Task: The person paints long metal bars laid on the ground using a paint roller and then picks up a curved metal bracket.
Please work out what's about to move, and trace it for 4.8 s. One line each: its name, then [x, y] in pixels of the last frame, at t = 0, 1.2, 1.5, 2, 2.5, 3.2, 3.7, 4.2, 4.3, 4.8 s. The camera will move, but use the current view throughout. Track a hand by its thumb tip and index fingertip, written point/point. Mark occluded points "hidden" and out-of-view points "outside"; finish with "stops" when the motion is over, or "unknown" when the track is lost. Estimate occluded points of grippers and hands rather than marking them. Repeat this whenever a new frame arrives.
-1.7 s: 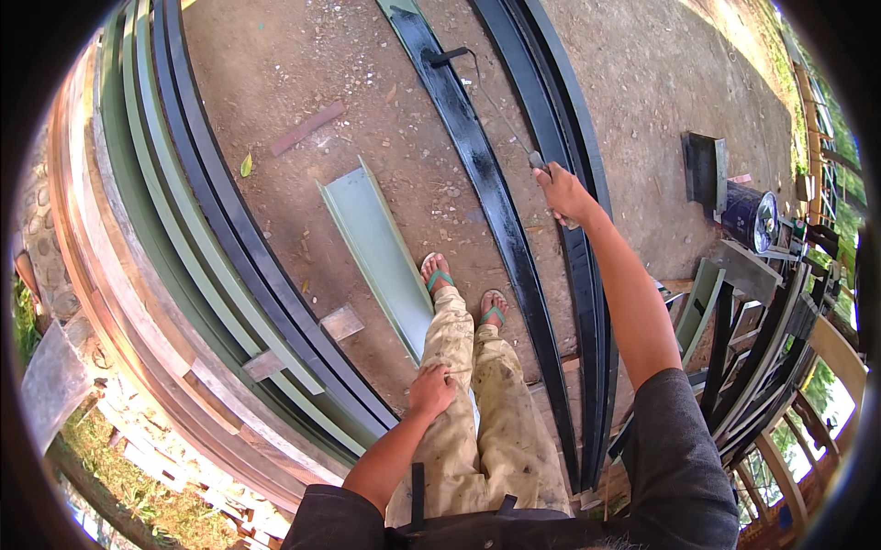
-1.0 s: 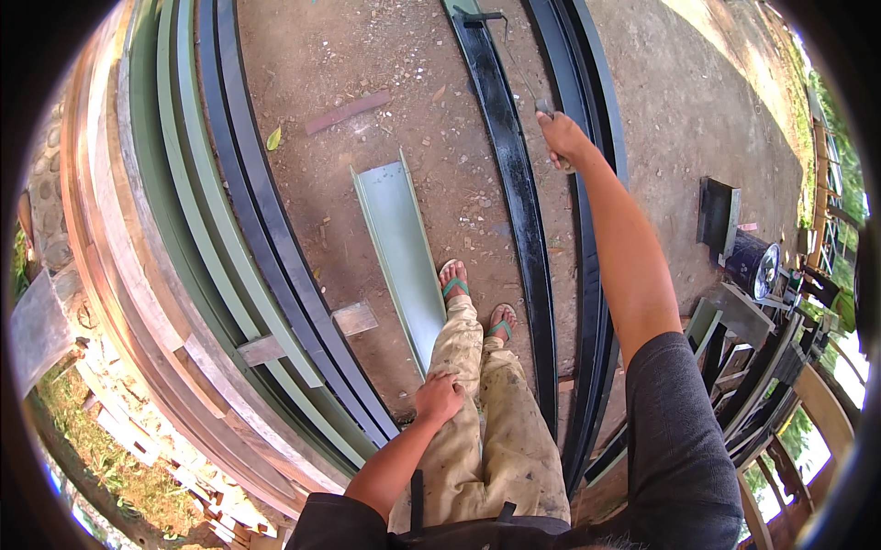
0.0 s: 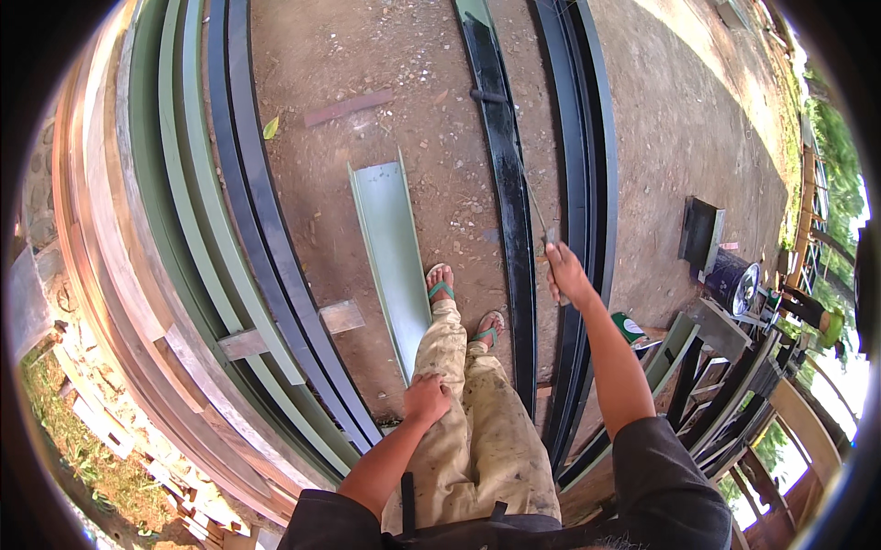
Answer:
long-handled paint roller: [531, 192] [481, 193] [526, 260] [531, 303] [525, 210] [517, 280] [485, 238] [480, 166] [481, 152] [485, 137]
left hand: [444, 388]/[441, 381] [436, 372]/[432, 365] [439, 375]/[434, 370] [445, 385]/[440, 380] [443, 389]/[437, 384] [457, 345]/[448, 342] [439, 297]/[427, 285] [421, 215]/[412, 202] [422, 208]/[411, 196] [420, 180]/[411, 166]
right hand: [549, 243]/[547, 257] [450, 257]/[453, 265] [502, 363]/[520, 346] [534, 392]/[544, 366] [532, 299]/[541, 275] [493, 353]/[512, 328] [442, 311]/[457, 278] [536, 340]/[543, 326] [543, 357]/[549, 343] [518, 370]/[517, 367]

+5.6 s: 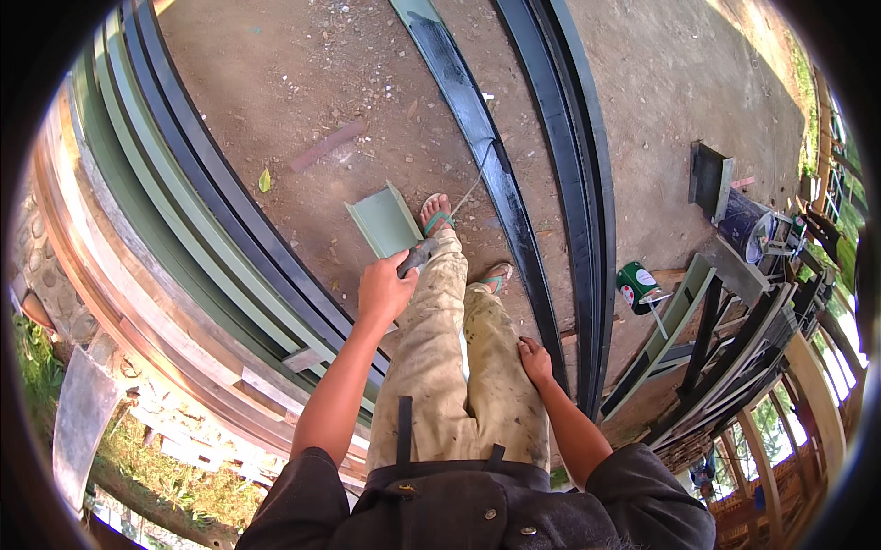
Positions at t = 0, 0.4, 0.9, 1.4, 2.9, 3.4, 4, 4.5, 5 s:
long-handled paint roller: [456, 209] [473, 225] [495, 249] [503, 299] [468, 246] [439, 181] [433, 170] [456, 146] [449, 115]
left hand: [416, 271]/[405, 251] [435, 295]/[422, 276] [448, 330]/[435, 304] [480, 367]/[480, 350] [432, 334]/[422, 313] [428, 334]/[417, 314] [434, 330]/[423, 313] [431, 310]/[420, 299] [431, 310]/[419, 295]
right hand: [521, 341]/[521, 336] [504, 338]/[507, 328] [491, 347]/[490, 333] [500, 354]/[496, 335] [463, 319]/[464, 320] [422, 258]/[425, 261] [414, 256]/[419, 262] [452, 244]/[466, 229] [473, 205]/[478, 175]

